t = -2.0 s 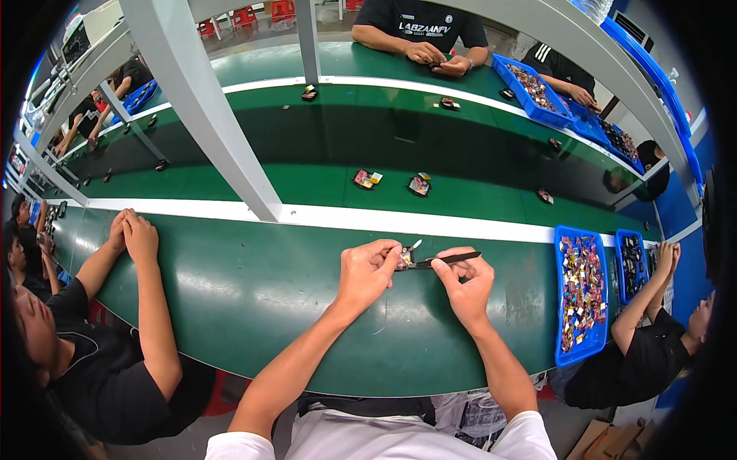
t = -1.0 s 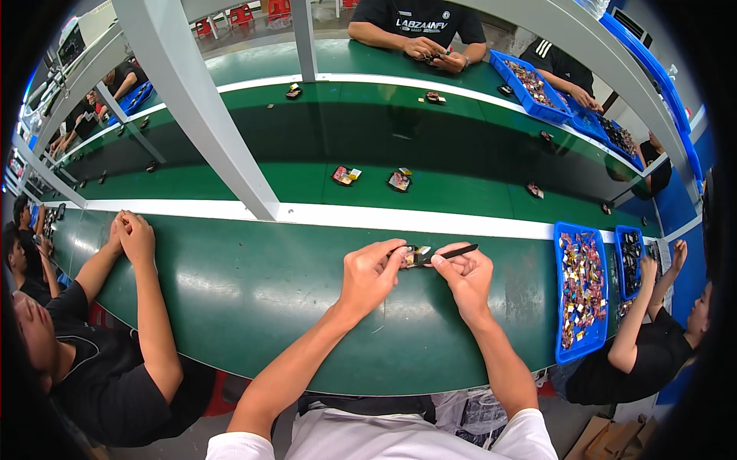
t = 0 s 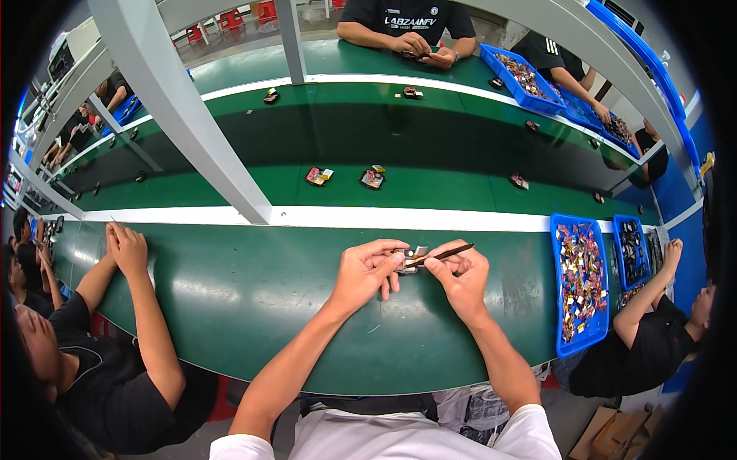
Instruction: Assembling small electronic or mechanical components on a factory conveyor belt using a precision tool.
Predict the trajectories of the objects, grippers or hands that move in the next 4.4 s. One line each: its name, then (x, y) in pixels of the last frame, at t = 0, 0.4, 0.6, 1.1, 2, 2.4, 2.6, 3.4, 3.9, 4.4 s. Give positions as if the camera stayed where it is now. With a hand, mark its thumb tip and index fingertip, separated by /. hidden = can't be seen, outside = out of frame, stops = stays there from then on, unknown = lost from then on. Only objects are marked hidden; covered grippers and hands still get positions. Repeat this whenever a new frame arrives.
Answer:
black tweezers: (442, 254) (442, 255) (442, 256) (441, 256) (437, 265) (436, 265) (436, 265) (438, 269) (437, 275) (466, 239)
small black electronic module with battery: (409, 260) (409, 259) (409, 259) (410, 263) (405, 255) (407, 255) (406, 255) (408, 259) (407, 258) (407, 191)
left hand: (400, 255)/(407, 249) (400, 256)/(407, 247) (400, 255)/(406, 247) (400, 256)/(408, 253) (394, 246)/(400, 242) (396, 247)/(402, 243) (396, 247)/(402, 243) (400, 251)/(406, 247) (405, 256)/(407, 250) (408, 187)/(406, 186)
right hand: (428, 259)/(433, 254) (429, 258)/(433, 252) (428, 258)/(432, 252) (427, 261)/(430, 256) (424, 267)/(430, 261) (424, 267)/(429, 262) (424, 267)/(429, 262) (423, 269)/(426, 266) (422, 272)/(425, 272) (452, 240)/(457, 237)

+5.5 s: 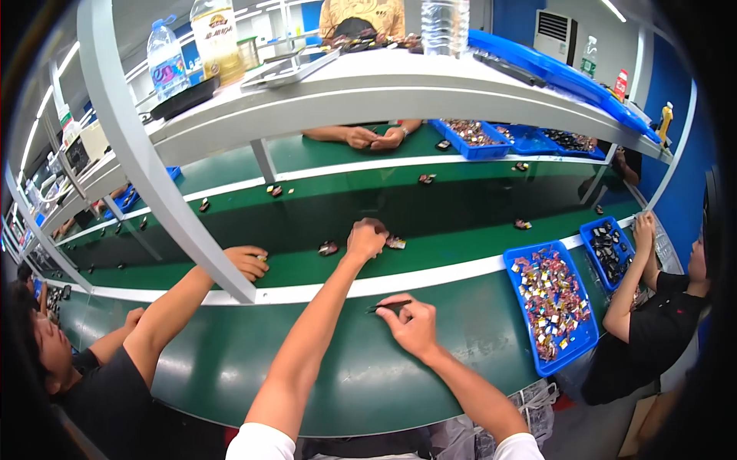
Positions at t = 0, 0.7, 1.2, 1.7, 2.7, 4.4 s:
small black electronic module with battery: (395, 242) (370, 256) (332, 303) (319, 301) (318, 300) (327, 299)
left hand: (386, 232)/(384, 234) (361, 248)/(360, 253) (348, 301)/(350, 298) (350, 304)/(352, 301) (349, 304)/(350, 300) (357, 309)/(361, 303)
right hand: (382, 309)/(400, 322) (378, 310)/(384, 307) (386, 309)/(389, 303) (395, 306)/(398, 301) (391, 307)/(395, 302) (381, 317)/(386, 309)

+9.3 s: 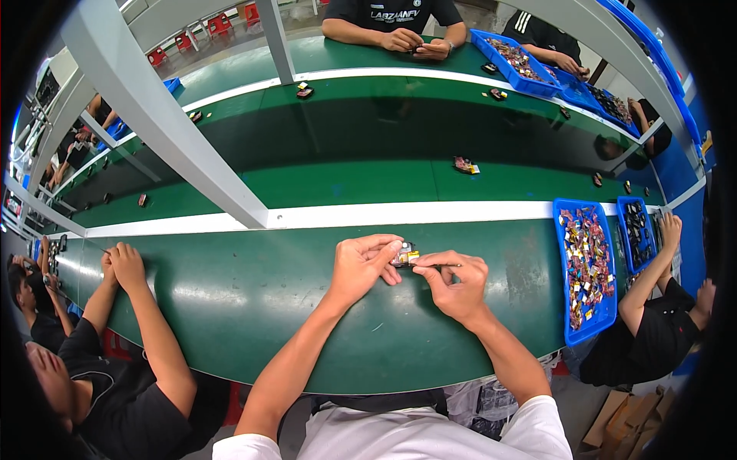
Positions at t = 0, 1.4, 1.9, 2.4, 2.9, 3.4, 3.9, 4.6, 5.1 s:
black tweezers: (435, 266) (436, 245) (431, 246) (431, 246) (437, 246) stops
small black electronic module with battery: (405, 254) (334, 161) (300, 167) stops
small black electronic module with battery: (465, 166) (465, 166) (465, 166) (452, 170) (408, 247) (407, 251) stops
left hand: (397, 244)/(401, 241) (339, 157)/(334, 157) (410, 153)/(404, 157) (411, 160)/(401, 163) (382, 233)/(380, 235) (391, 238)/(388, 240) stops
right hand: (419, 265)/(422, 262) (425, 244)/(430, 238) (421, 247)/(427, 243) (420, 248)/(427, 244) (425, 251)/(429, 244) stops

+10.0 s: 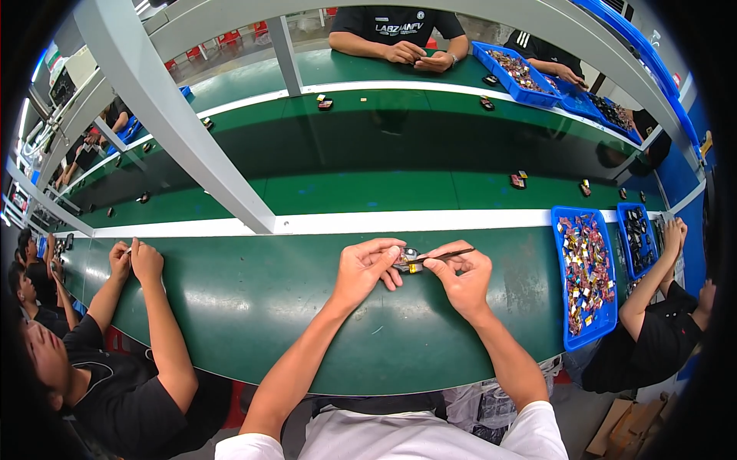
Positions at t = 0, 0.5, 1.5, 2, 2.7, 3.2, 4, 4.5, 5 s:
black tweezers: (442, 255) (441, 255) (444, 253) (436, 263) (436, 265) (435, 262) (434, 265) stops
right hand: (428, 259)/(432, 254) (426, 260)/(431, 252) (432, 257)/(436, 252) (425, 266)/(429, 261) (424, 266)/(428, 260) (424, 264)/(428, 257) (423, 267)/(425, 262) stops

